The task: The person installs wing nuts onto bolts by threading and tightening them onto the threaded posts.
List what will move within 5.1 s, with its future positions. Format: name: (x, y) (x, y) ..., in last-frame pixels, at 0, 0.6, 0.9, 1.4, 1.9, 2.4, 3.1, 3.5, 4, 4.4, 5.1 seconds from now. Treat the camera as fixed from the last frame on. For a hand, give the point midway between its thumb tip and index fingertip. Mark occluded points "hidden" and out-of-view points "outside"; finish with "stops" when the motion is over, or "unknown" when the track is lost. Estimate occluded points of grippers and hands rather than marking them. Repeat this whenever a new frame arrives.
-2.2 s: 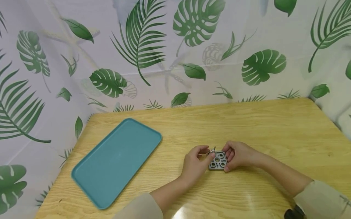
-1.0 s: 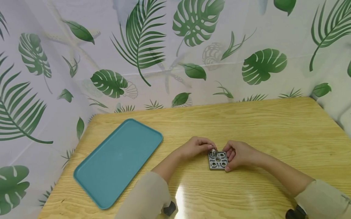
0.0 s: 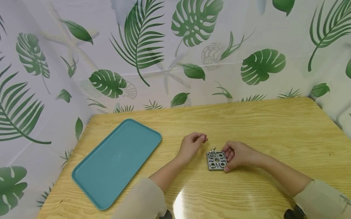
left hand: (210, 135) (215, 149) (215, 148) (214, 145) (216, 145) (217, 144) (215, 149) (215, 147) (215, 145) (217, 145) (212, 137)

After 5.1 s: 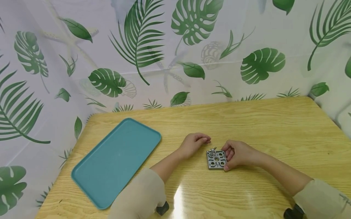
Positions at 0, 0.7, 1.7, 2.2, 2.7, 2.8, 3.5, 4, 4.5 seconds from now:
left hand: (212, 136) (214, 146) (217, 146) (215, 140) (208, 143) (211, 147) (213, 145) (217, 145) (216, 141)

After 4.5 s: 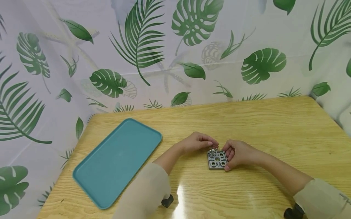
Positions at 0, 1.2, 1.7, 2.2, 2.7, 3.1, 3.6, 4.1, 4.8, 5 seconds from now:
left hand: (217, 141) (216, 145) (217, 146) (207, 142) (216, 148) (215, 146) (217, 146) (218, 143) (215, 148) (215, 148)

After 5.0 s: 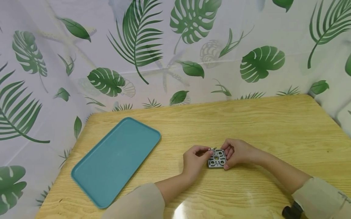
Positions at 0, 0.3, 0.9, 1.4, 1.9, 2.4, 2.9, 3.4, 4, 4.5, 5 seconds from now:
left hand: (214, 146) (213, 145) (216, 144) (211, 137) (214, 148) (213, 145) (216, 144) (212, 139) (215, 148) (213, 146) (214, 143)

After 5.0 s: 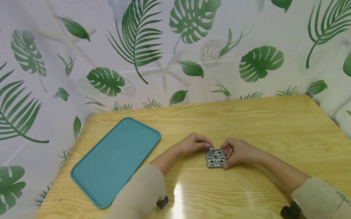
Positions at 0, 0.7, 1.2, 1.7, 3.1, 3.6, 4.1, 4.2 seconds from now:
left hand: (214, 143) (208, 134) (215, 148) (213, 144) (209, 147) (215, 146) stops

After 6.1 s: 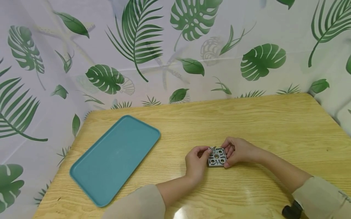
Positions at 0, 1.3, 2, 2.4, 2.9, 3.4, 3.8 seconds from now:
left hand: (214, 145) (213, 137) (215, 148) (216, 147) (214, 143) (216, 142) (209, 142)

